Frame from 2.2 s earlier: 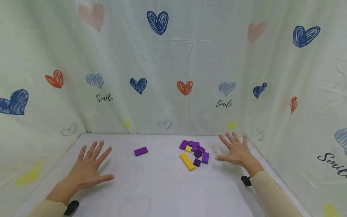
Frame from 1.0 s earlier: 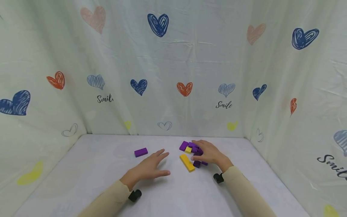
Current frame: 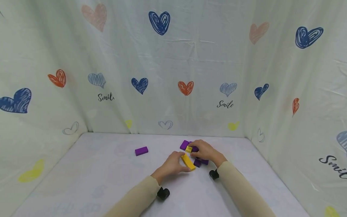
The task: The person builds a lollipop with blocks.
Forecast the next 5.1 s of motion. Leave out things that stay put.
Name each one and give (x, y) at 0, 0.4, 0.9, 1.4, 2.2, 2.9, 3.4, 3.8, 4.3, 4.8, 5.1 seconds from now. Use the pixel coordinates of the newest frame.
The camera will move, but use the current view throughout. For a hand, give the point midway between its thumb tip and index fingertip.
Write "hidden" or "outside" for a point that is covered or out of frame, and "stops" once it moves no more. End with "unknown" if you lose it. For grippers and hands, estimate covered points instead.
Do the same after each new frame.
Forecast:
long yellow block: (188, 162) (188, 162) (189, 161) (184, 165) (164, 176) stops
small yellow cube: (189, 149) (189, 149) (189, 149) (187, 151) (172, 157) (169, 157) (166, 160) stops
left hand: (186, 164) (187, 163) (187, 163) (182, 167) (163, 179) (162, 182) stops
right hand: (188, 152) (188, 152) (188, 152) (187, 152) (171, 158) (167, 158) (164, 161) (163, 163) stops

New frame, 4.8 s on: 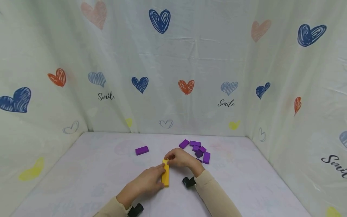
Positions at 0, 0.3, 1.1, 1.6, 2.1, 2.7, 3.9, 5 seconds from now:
purple rectangular block: (184, 144) (184, 144) (184, 144) (184, 144) (184, 144) (180, 146) (166, 155) hidden
right hand: (164, 163) (164, 164) (166, 158) (181, 145) (183, 145) (180, 147) (165, 156) unknown

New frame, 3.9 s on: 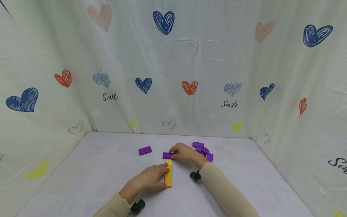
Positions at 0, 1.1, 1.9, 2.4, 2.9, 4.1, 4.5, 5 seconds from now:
dark purple cube: (200, 164) (200, 164) (200, 164) (200, 164) (200, 162) (194, 163) (191, 162) (184, 156)

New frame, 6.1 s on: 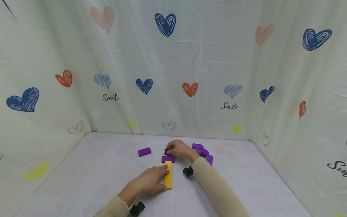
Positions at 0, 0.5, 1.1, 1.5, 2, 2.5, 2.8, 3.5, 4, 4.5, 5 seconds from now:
dark purple cube: hidden (202, 156) (202, 156) (202, 156) (202, 156) (201, 156) (201, 156) (197, 158) (193, 157) (190, 155) (185, 154)
right hand: (165, 152) (162, 153) (162, 154) (164, 152) (183, 153) (197, 158) (199, 159) (195, 161) (191, 157) (189, 156) (184, 154)

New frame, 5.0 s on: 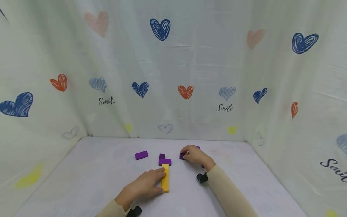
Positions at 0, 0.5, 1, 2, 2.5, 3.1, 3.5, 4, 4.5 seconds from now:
dark purple cube: (182, 156) (179, 156) (172, 156) (168, 156) stops
purple rectangular block: (194, 148) (194, 148) (194, 148) (194, 148) (194, 148) (194, 148) (193, 148) (184, 150) (183, 154)
right hand: (181, 156) (178, 156) (171, 156) (166, 157) (172, 153) (191, 148) (190, 149) (181, 151) (181, 155)

